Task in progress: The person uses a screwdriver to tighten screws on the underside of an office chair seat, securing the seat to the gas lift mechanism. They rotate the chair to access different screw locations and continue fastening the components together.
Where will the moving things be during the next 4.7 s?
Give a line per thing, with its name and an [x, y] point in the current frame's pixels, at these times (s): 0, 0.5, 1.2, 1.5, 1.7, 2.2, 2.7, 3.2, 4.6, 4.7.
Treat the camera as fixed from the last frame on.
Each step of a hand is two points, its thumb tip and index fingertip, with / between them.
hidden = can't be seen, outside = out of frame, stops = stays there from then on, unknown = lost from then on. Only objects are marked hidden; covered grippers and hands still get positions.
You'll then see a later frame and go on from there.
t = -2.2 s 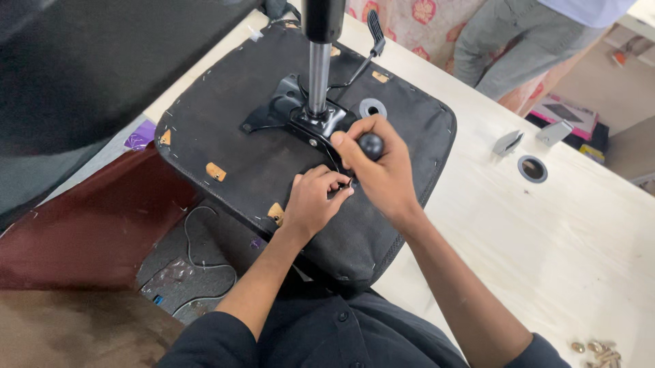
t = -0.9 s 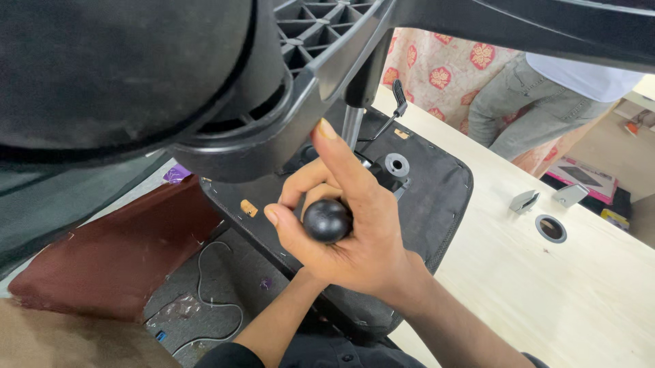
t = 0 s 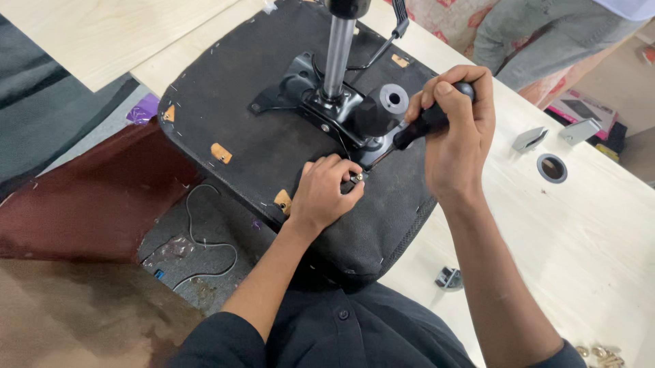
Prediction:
black-handled screwdriver: [422, 125] [399, 136] [384, 150] [385, 146] [378, 141] [380, 137] [382, 137] [383, 133] [380, 133] [376, 137]
right hand: [437, 85]/[442, 82] [402, 128]/[408, 108] [372, 136]/[372, 142] [366, 132]/[372, 136] [366, 136]/[377, 128] [374, 136]/[376, 125] [379, 135]/[378, 127] [387, 128]/[382, 122] [383, 129]/[378, 118] [389, 130]/[373, 123]

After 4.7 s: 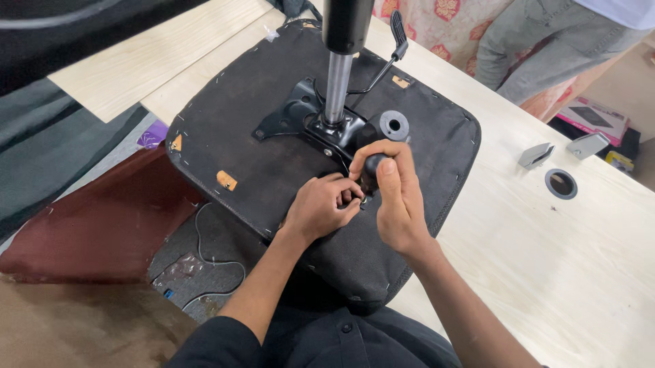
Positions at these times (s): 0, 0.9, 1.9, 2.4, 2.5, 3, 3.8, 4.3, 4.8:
right hand: [386, 161]/[370, 154] [390, 161]/[369, 156] [382, 160]/[366, 155] [391, 159]/[367, 157] [384, 163]/[374, 154] [384, 161]/[375, 151] [399, 158]/[376, 152] [393, 158]/[369, 154] [392, 157]/[380, 150]

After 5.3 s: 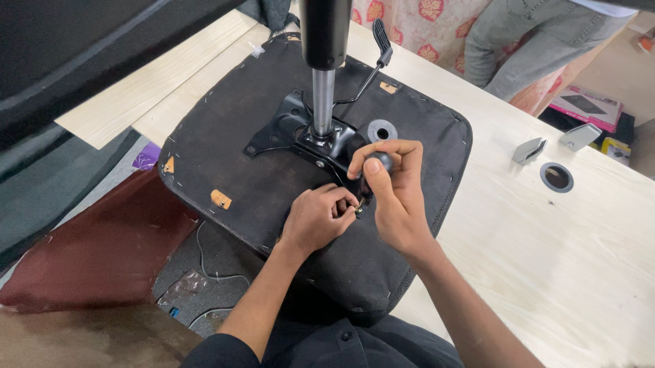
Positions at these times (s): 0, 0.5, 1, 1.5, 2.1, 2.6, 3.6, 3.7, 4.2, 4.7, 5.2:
right hand: [375, 161]/[374, 150] [387, 154]/[367, 151] [367, 166]/[362, 164] [385, 157]/[364, 155] [398, 153]/[368, 157] [386, 157]/[363, 159] [390, 158]/[370, 163] [382, 159]/[378, 157] [387, 157]/[384, 148] [372, 166]/[364, 154] [386, 156]/[368, 155]

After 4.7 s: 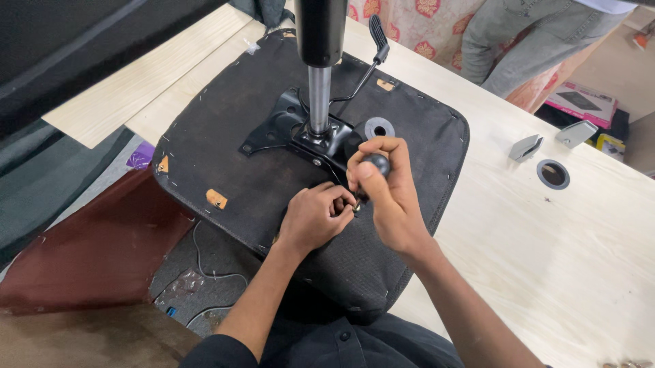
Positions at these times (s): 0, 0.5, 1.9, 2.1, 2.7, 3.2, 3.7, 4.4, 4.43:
right hand: [371, 164]/[363, 152] [385, 154]/[367, 153] [379, 157]/[384, 160] [397, 151]/[375, 149] [397, 149]/[369, 150] [395, 151]/[356, 160] [398, 151]/[366, 158] [392, 153]/[379, 151] [389, 154]/[380, 151]

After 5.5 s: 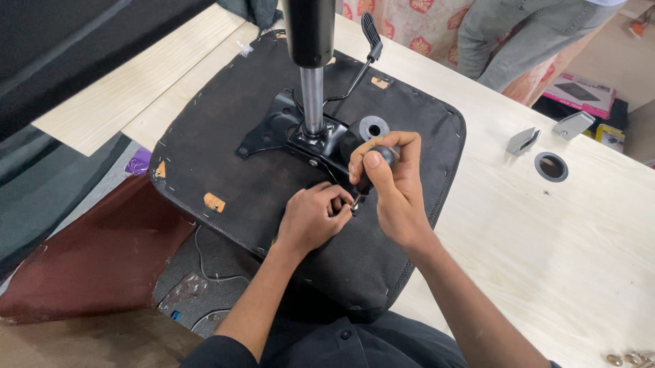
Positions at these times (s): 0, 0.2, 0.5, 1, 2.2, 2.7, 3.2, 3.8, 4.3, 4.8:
black-handled screwdriver: [370, 167] [360, 169] [368, 166] [368, 166] [372, 166] [365, 173] [379, 175] [367, 177] [363, 180] [362, 182]
right hand: [378, 152]/[373, 145] [381, 152]/[351, 154] [376, 153]/[371, 144] [376, 155]/[370, 147] [373, 156]/[378, 145] [379, 158]/[360, 147] [383, 159]/[383, 150] [378, 163]/[373, 152] [379, 172]/[367, 158] [379, 172]/[365, 160]

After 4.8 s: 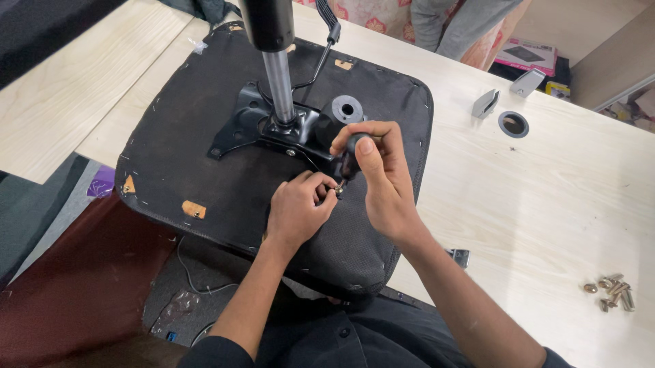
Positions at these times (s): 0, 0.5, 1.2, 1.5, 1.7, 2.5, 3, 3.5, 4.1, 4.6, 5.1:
right hand: [369, 142]/[353, 134] [363, 136]/[357, 129] [371, 135]/[346, 132] [369, 133]/[360, 128] [375, 128]/[343, 128] [367, 130]/[352, 125] [373, 122]/[346, 127] [365, 124]/[355, 120] [363, 125]/[360, 119] [369, 126]/[357, 120] [366, 129]/[349, 129]

